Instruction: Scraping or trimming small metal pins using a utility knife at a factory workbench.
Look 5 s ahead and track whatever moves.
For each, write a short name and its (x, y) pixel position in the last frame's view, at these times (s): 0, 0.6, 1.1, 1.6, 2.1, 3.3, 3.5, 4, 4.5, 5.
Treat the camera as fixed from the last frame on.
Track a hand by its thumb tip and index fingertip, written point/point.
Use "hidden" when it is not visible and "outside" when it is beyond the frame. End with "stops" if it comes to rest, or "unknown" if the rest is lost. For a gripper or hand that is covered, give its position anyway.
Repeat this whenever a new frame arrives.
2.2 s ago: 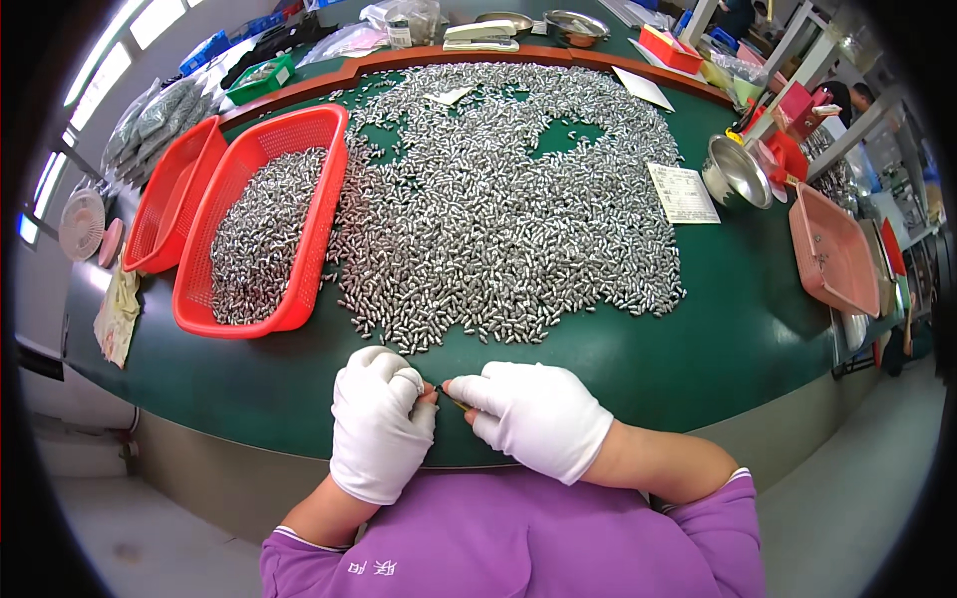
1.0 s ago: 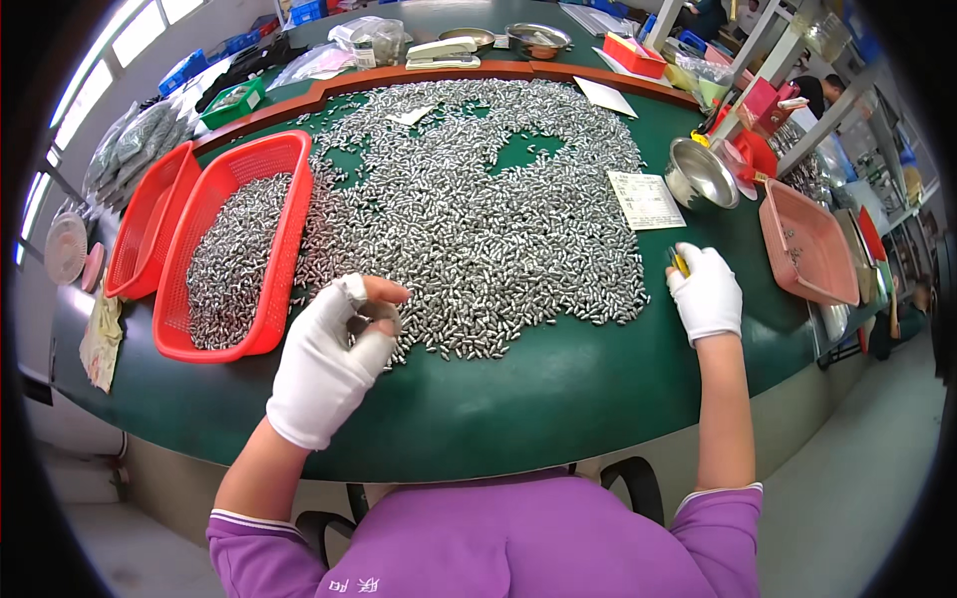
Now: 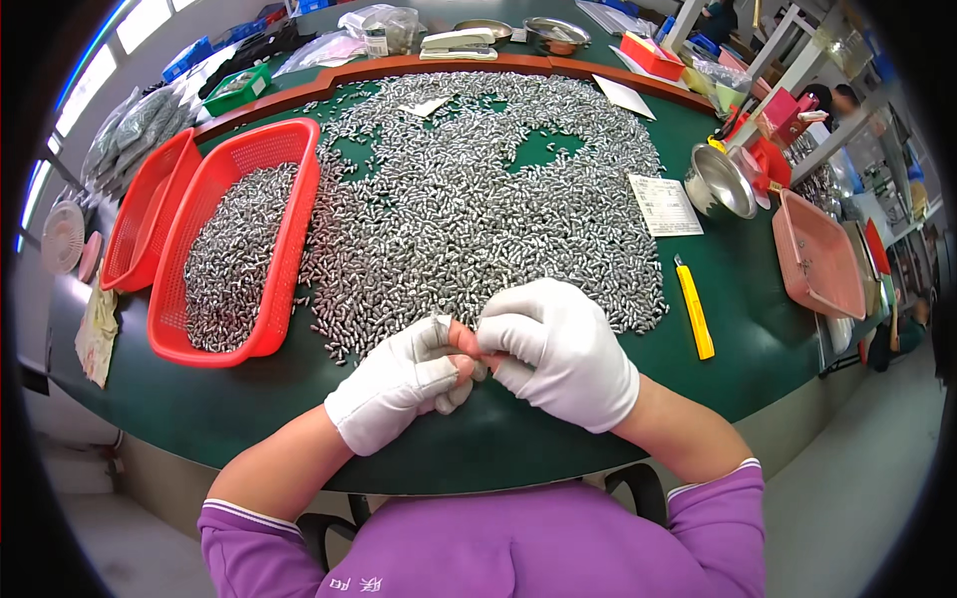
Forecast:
left hand: (468, 361)/(473, 350) (460, 340)/(468, 347) (462, 367)/(477, 347) (457, 342)/(467, 349) (457, 339)/(470, 352) (460, 340)/(470, 351) (459, 342)/(469, 353) (459, 360)/(474, 348) (464, 350)/(470, 354) (461, 365)/(477, 346)
right hand: (483, 362)/(484, 342) (529, 297)/(530, 283) (485, 351)/(488, 336) (523, 304)/(519, 278) (527, 299)/(534, 289) (524, 295)/(528, 283) (531, 291)/(535, 280) (484, 350)/(491, 334) (525, 304)/(523, 283) (507, 323)/(516, 305)

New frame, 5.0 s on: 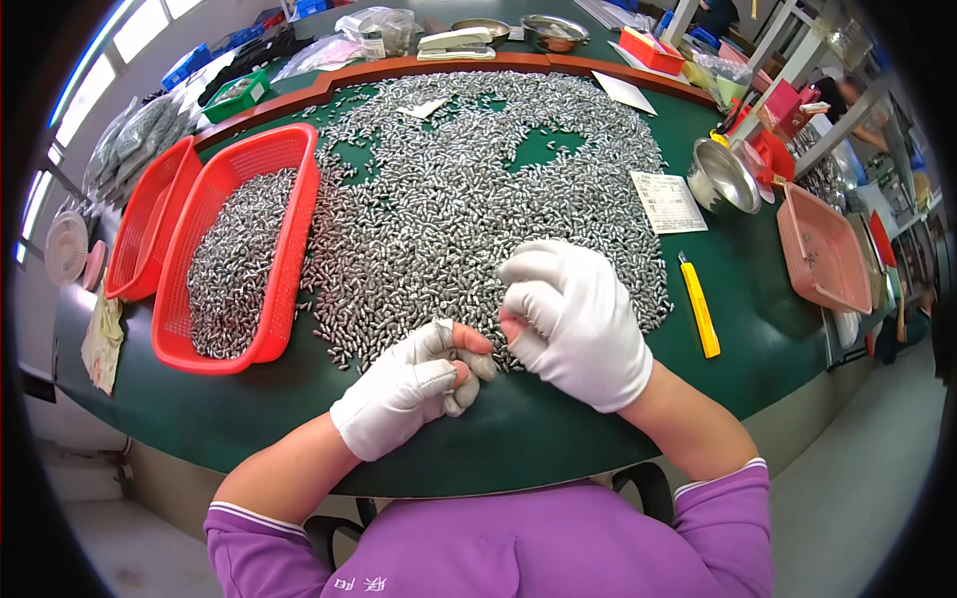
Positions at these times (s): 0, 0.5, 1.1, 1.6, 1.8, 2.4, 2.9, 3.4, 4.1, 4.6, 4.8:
left hand: (464, 367)/(481, 347) (470, 355)/(477, 356) (465, 357)/(479, 349) (470, 351)/(476, 356) (469, 348)/(477, 356) (473, 360)/(478, 355) (466, 344)/(479, 358) (466, 346)/(479, 355) (468, 352)/(472, 354) (465, 347)/(474, 355) (467, 359)/(479, 351)
right hand: (511, 325)/(519, 306) (504, 329)/(502, 303) (499, 344)/(503, 326) (520, 314)/(515, 286) (524, 308)/(527, 293) (485, 368)/(488, 346) (519, 310)/(518, 293) (521, 302)/(527, 292) (510, 317)/(502, 292) (514, 311)/(518, 302) (509, 315)/(513, 303)

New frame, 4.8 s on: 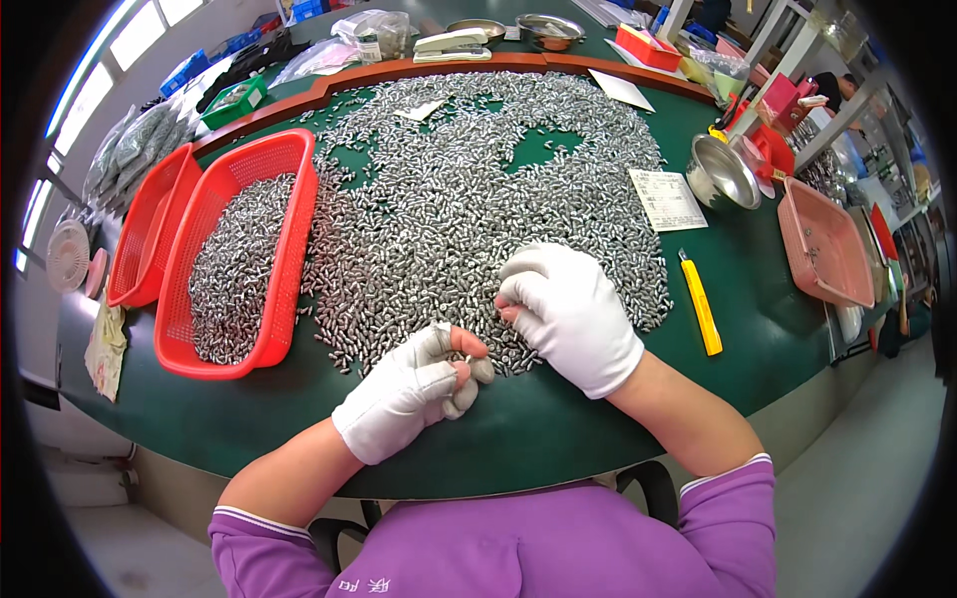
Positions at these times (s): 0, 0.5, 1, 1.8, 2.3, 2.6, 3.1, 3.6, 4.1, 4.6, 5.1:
yellow utility knife: (700, 305) (700, 305) (700, 305) (700, 305) (700, 305) (700, 305) (700, 305) (700, 305) (700, 305) (707, 286) (480, 441)
small silver metal pin: hidden hidden hidden hidden hidden hidden (473, 353) (469, 350) (249, 234) (337, 341) (428, 426)
left hand: (467, 361)/(478, 352) (470, 352)/(476, 355) (464, 346)/(478, 353) (466, 348)/(472, 351) (465, 350)/(472, 350) (462, 361)/(476, 352) (464, 347)/(470, 348) (470, 351)/(471, 348) (253, 241)/(258, 236) (399, 422)/(387, 437) (421, 437)/(415, 436)
right hand: (508, 316)/(512, 304) (508, 315)/(503, 293) (507, 318)/(504, 301) (503, 315)/(505, 304) (502, 308)/(507, 297) (484, 352)/(494, 329) (478, 362)/(479, 339) (508, 320)/(507, 296) (700, 306)/(722, 263) (702, 321)/(716, 274) (521, 462)/(491, 424)

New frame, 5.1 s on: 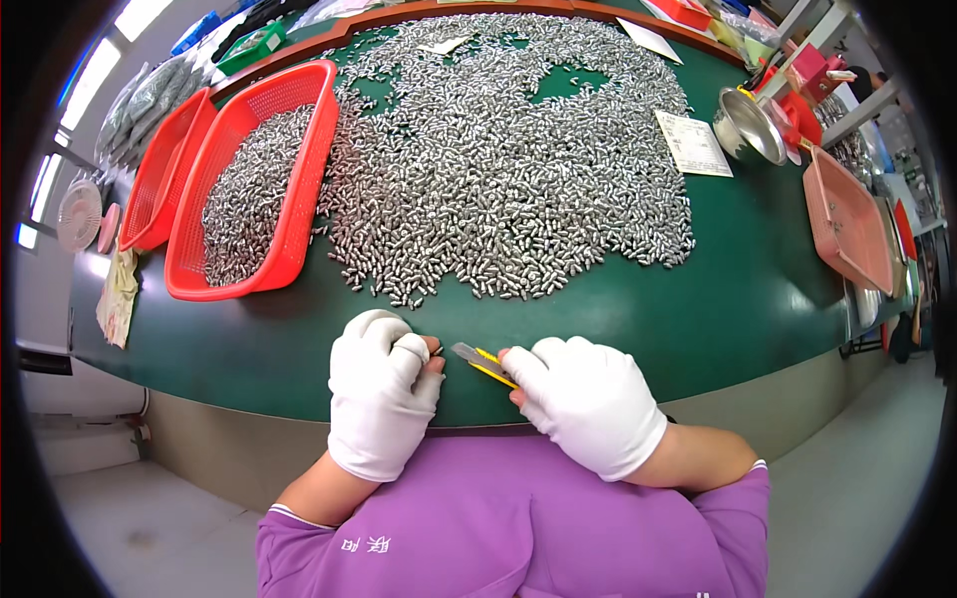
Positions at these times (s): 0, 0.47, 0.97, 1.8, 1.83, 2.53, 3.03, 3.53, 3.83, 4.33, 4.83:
yellow utility knife: (493, 368) (497, 364) (494, 355) (477, 369) (476, 368) (672, 225) (716, 231) stops
left hand: (432, 364)/(426, 360) (423, 360)/(419, 353) (425, 360)/(419, 357) (424, 356)/(418, 350) (425, 355)/(419, 351) (409, 334)/(404, 326) (439, 219)/(449, 208) (430, 223)/(447, 215) (442, 223)/(464, 211) (454, 229)/(466, 214) (440, 232)/(447, 226)
right hand: (534, 396)/(506, 352) (515, 384)/(500, 334) (513, 373)/(508, 344) (496, 381)/(474, 348) (496, 380)/(474, 347) (660, 248)/(660, 198) (593, 212)/(589, 185) (531, 218)/(535, 204) (535, 216)/(541, 208) (529, 216)/(537, 209) (527, 214)/(536, 211)

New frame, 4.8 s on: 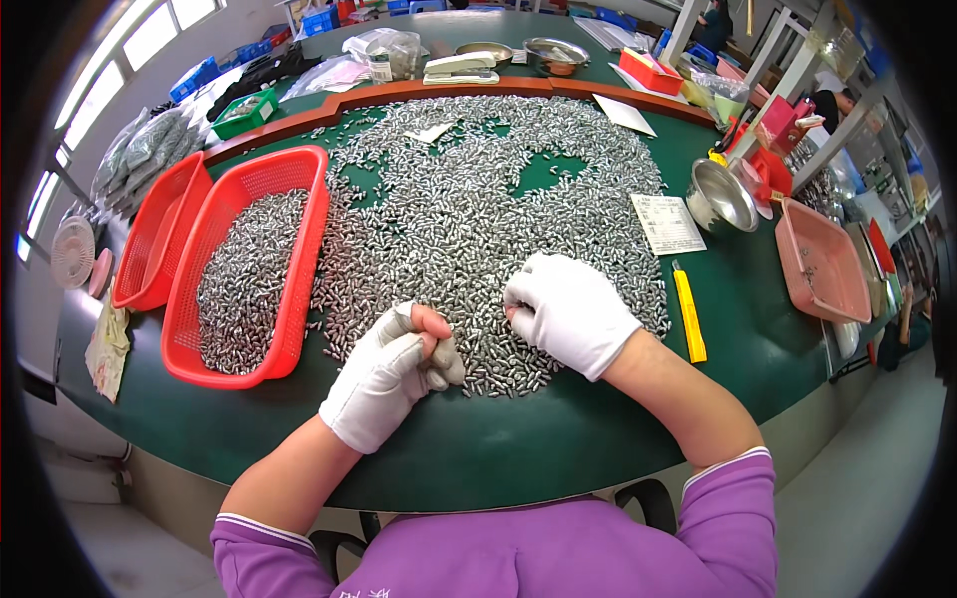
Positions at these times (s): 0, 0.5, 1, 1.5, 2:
left hand: (430, 339)/(436, 331) (464, 352)/(468, 345) (458, 349)/(465, 351) (461, 362)/(466, 348) (458, 358)/(466, 346)
right hand: (509, 310)/(518, 306) (478, 354)/(474, 340) (501, 323)/(505, 314) (488, 326)/(491, 314) (467, 356)/(471, 333)

